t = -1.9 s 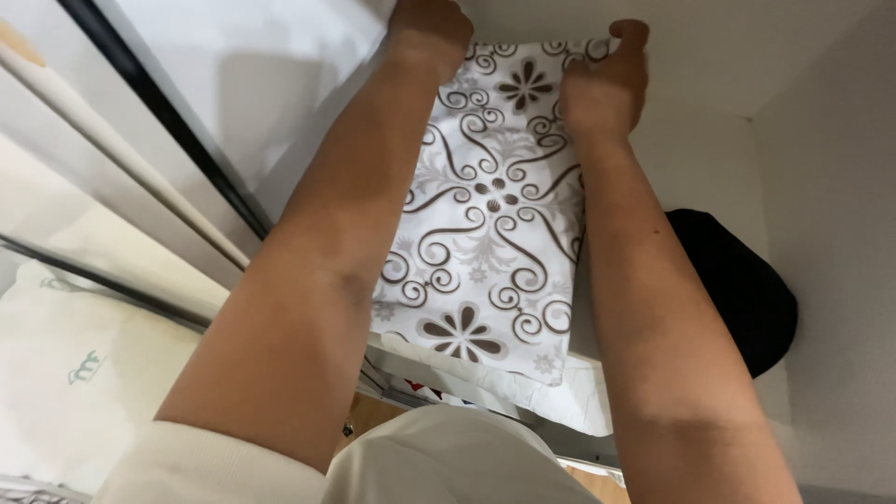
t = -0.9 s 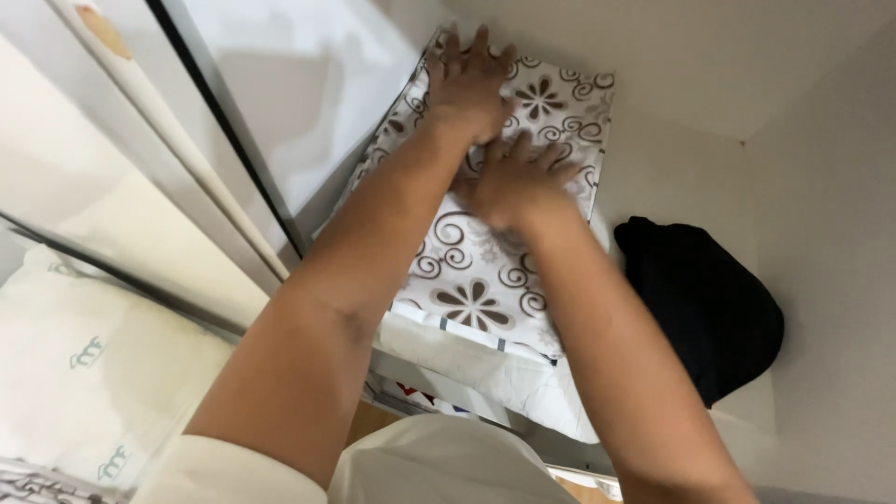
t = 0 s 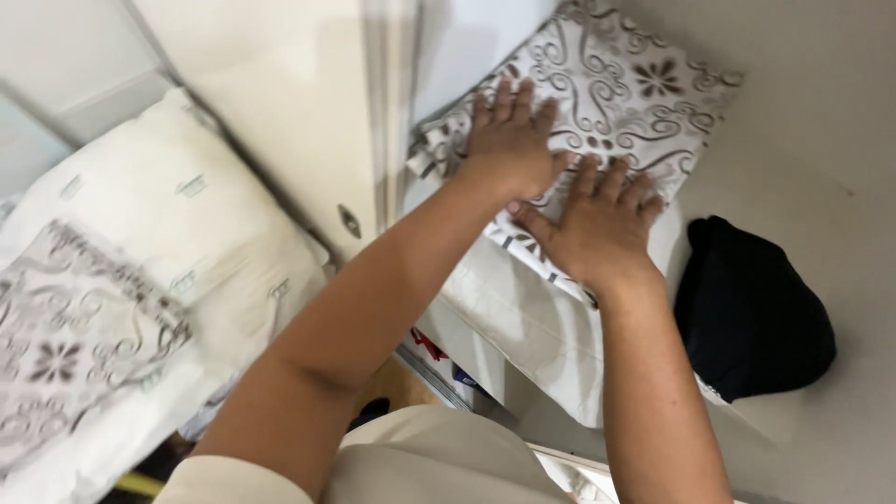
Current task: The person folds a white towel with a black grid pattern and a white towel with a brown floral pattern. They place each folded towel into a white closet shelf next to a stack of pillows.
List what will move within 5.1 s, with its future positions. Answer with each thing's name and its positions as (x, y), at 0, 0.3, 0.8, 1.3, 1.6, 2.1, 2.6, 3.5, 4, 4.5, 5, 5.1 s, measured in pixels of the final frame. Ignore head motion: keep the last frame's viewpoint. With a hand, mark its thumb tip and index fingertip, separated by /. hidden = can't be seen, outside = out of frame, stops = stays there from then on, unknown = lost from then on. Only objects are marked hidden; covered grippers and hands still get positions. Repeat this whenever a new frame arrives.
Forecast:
left hand: (572, 153)/(551, 95) (572, 165)/(564, 110) (554, 178)/(536, 118) (512, 215)/(514, 165) (477, 261)/(481, 202) (359, 296)/(359, 247) (265, 366)/(244, 317) (54, 440)/(14, 407) (59, 403)/(37, 371) (157, 349)/(141, 313) (176, 309)/(165, 287) (174, 313)/(152, 281)
right hand: (512, 212)/(594, 156) (513, 214)/(600, 155) (523, 226)/(601, 150) (521, 228)/(537, 184) (483, 273)/(505, 221) (384, 315)/(406, 263) (289, 364)/(292, 307) (122, 413)/(107, 365) (157, 349)/(143, 316) (195, 318)/(168, 284) (155, 321)/(136, 301) (155, 338)/(146, 322)

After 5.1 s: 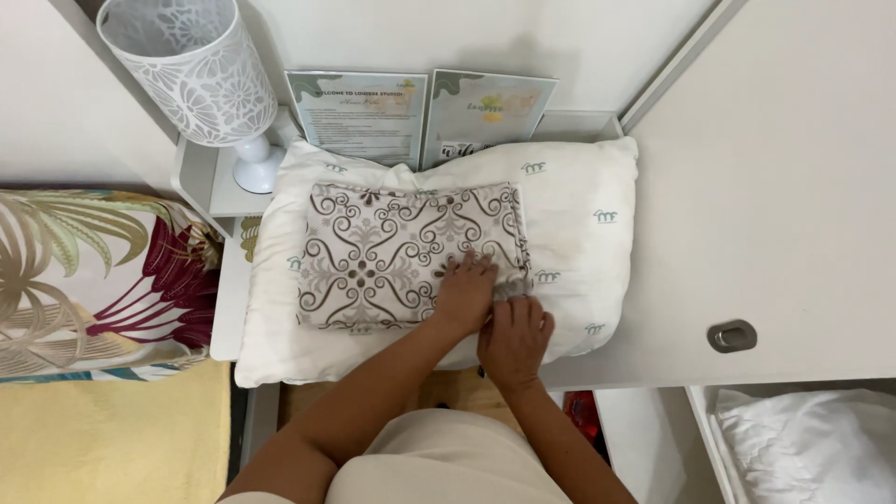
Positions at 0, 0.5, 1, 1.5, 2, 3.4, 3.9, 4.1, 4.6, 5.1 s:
folded white towel with brown floral pattern: (412, 255) (418, 249) (429, 242) (420, 240) (417, 241) (418, 255) (423, 253) (421, 249) (421, 242) (433, 255)
left hand: (491, 298)/(492, 263) (506, 306)/(513, 272) (440, 340)/(451, 306) (439, 348)/(449, 305) (444, 351)/(441, 301) (337, 230)/(324, 212) (334, 229)/(327, 206) (332, 226)/(325, 204) (328, 218)/(325, 192) (344, 239)/(336, 210)
right hand: (492, 317)/(498, 302) (468, 296)/(478, 266) (464, 268)/(473, 244) (525, 223)/(499, 217) (513, 249)/(509, 223) (495, 243)/(495, 232) (503, 248)/(507, 220) (507, 242)/(518, 220) (512, 230)/(519, 206) (522, 240)/(525, 213)

